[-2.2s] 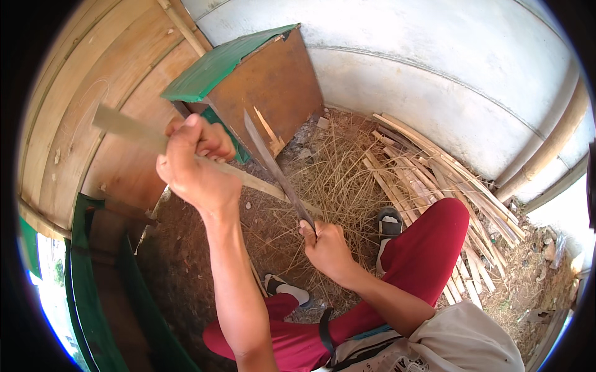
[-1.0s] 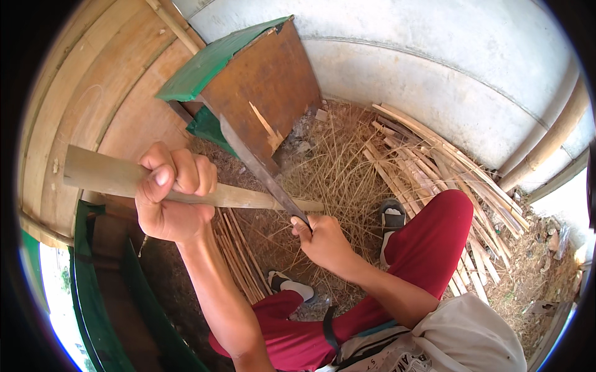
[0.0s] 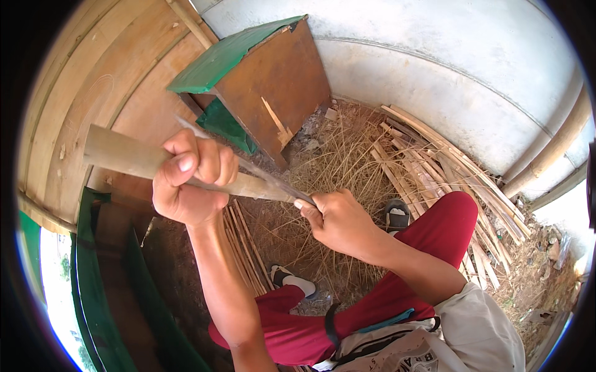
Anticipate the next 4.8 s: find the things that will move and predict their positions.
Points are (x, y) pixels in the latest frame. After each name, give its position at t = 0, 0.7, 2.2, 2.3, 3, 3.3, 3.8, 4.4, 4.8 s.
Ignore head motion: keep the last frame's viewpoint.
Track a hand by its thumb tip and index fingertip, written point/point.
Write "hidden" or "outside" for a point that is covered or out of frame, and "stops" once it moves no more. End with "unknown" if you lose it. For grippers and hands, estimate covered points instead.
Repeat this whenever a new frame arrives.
long flat bamboo strip: (244, 185) (246, 178) (244, 173) (244, 175) (247, 163) (229, 152) (231, 158) (234, 175) (242, 186)
machete with dark blade: (256, 170) (284, 172) (302, 199) (296, 198) (322, 193) (330, 195) (284, 164) (298, 188) (322, 200)
left hand: (184, 157)/(184, 174) (175, 149)/(181, 167) (149, 123)/(156, 143) (147, 125)/(153, 145) (150, 114)/(160, 119) (149, 88)/(172, 108) (167, 103)/(172, 135) (150, 161)/(161, 173) (145, 180)/(154, 187)
right hand: (303, 207)/(314, 215) (318, 208)/(326, 219) (316, 222)/(323, 234) (313, 221)/(320, 232) (338, 219)/(343, 231) (345, 216)/(349, 229) (316, 201)/(323, 213) (322, 212)/(331, 223) (334, 216)/(342, 227)

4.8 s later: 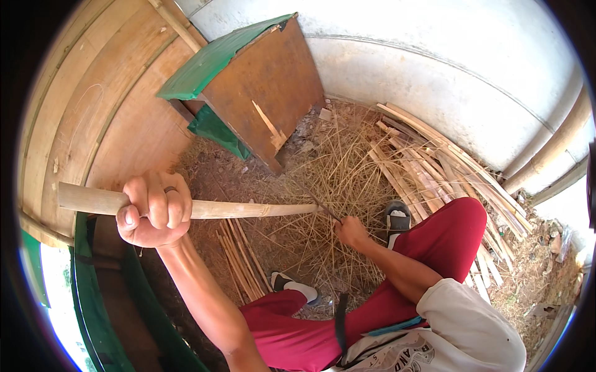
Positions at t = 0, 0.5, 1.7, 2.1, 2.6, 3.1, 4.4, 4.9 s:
long flat bamboo strip: (233, 210) (230, 213) (231, 222) (228, 210) (233, 212) (240, 205) (232, 203) (229, 202)
machete with dark blade: (320, 206) (328, 208) (321, 216) (322, 207) (341, 198) (331, 212) (320, 212) (328, 215)
left hand: (127, 214)/(140, 215) (127, 228)/(138, 226) (132, 247)/(134, 243) (119, 226)/(138, 222) (110, 217)/(141, 220) (135, 177)/(150, 207) (132, 179)/(148, 198) (135, 170)/(147, 188)
right hand: (334, 221)/(342, 232) (339, 222)/(348, 233) (331, 223)/(339, 231) (331, 217)/(341, 229) (351, 213)/(353, 218) (339, 229)/(342, 230) (328, 224)/(334, 228) (336, 228)/(341, 227)

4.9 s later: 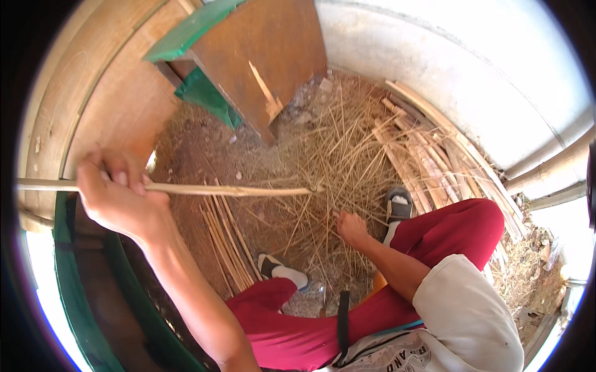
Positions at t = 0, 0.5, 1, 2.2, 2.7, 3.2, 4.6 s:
long flat bamboo strip: (212, 190) (213, 190) (216, 194) (217, 195) (209, 199) (209, 201) (178, 189)
machete with dark blade: (322, 197) (291, 197) (295, 195) (338, 206) (332, 205) (336, 199) (335, 193)
left hand: (89, 152)/(102, 177) (93, 151)/(105, 171) (94, 155)/(112, 180) (91, 159)/(109, 187) (93, 166)/(109, 193) (85, 191)/(96, 204) (89, 266)/(102, 280)
right hand: (331, 213)/(336, 211) (310, 213)/(313, 210) (314, 209)/(320, 211) (351, 224)/(356, 228) (346, 226)/(352, 227) (351, 223)/(358, 235) (351, 218)/(361, 226)

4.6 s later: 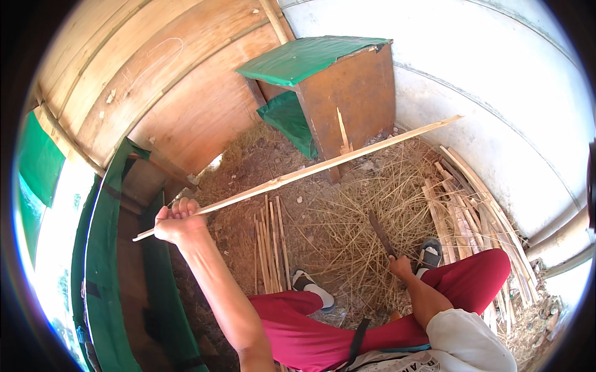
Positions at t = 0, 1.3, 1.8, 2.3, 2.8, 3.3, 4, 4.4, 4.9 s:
long flat bamboo strip: (275, 183) (299, 234) (245, 238) (224, 219) (261, 223) (277, 226) (284, 223) (287, 229) (275, 245)
machete with dark blade: (381, 233) (386, 234) (395, 236) (514, 225) hidden hidden hidden hidden hidden
blue utility knife: (406, 349) (406, 349) (406, 349) (406, 349) (406, 349) (406, 349) (406, 349) (406, 349) (389, 348)
left hand: (163, 208)/(170, 224) (175, 246)/(182, 247) (146, 289)/(153, 287) (127, 305)/(129, 304) (146, 308)/(148, 306) (159, 313)/(162, 311) (167, 306)/(170, 303) (170, 306)/(173, 304) (182, 301)/(184, 301)
right hand: (389, 258)/(395, 267) (395, 250)/(401, 257) (417, 233)/(424, 230) (516, 262)/(504, 278) (476, 308)/(464, 320) (468, 320)/(457, 334) (443, 334)/(445, 338) (467, 319)/(464, 328) (400, 349)/(406, 341)

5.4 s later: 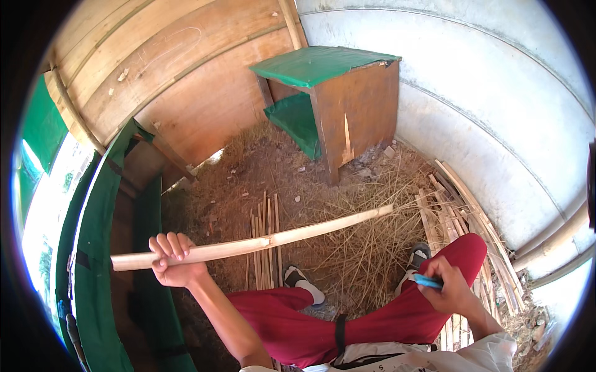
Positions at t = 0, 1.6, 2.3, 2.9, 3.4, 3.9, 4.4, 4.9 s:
long flat bamboo strip: (265, 242) (325, 203) (337, 258) (334, 258) (328, 248) (334, 248) (336, 260) (333, 269)
blue utility knife: (427, 282) (396, 184) (365, 239) (357, 249) (358, 244) (356, 243) (354, 254) (351, 257)
left hand: (166, 258)/(166, 258) (314, 243)/(310, 243) (328, 289)/(334, 298) (324, 293)/(331, 296) (316, 295)/(318, 302) (324, 290)/(330, 298) (326, 286)/(333, 297) (324, 293)/(331, 302)
right hand: (418, 288)/(426, 277) (399, 171)/(382, 170) (362, 243)/(362, 234) (354, 250)/(355, 247) (355, 248)/(355, 243) (354, 246)/(354, 239) (351, 258)/(355, 252) (346, 262)/(352, 254)

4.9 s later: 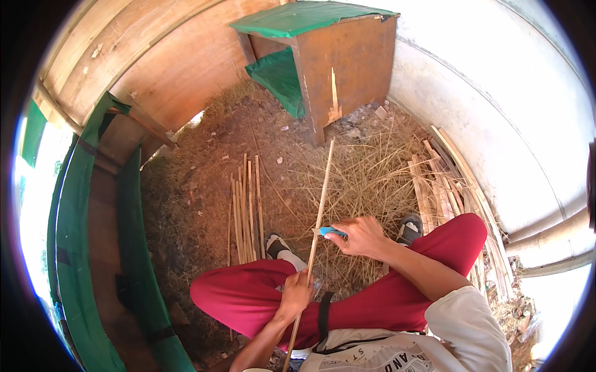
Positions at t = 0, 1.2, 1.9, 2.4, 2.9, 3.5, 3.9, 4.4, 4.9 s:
long flat bamboo strip: (314, 245) (307, 268) (319, 236) (319, 243) (318, 262) (315, 278) (314, 282) (320, 252) (323, 238)
blue utility knife: (334, 232) (378, 181) (341, 231) (338, 231) (347, 210) (357, 198) (371, 191) (376, 189) (345, 223)
left hand: (304, 272)/(312, 282) (283, 316)/(289, 329) (305, 269)/(312, 283) (307, 274)/(313, 286) (303, 293)/(309, 304) (289, 322)/(295, 334) (285, 329)/(291, 341) (303, 295)/(308, 303) (310, 269)/(320, 270)
right hand: (329, 238)/(336, 228) (376, 182)/(385, 190) (337, 234)/(337, 227) (334, 235)/(340, 226) (341, 217)/(347, 211) (353, 200)/(359, 199) (367, 192)/(375, 198) (373, 194)/(382, 199) (340, 227)/(343, 224)

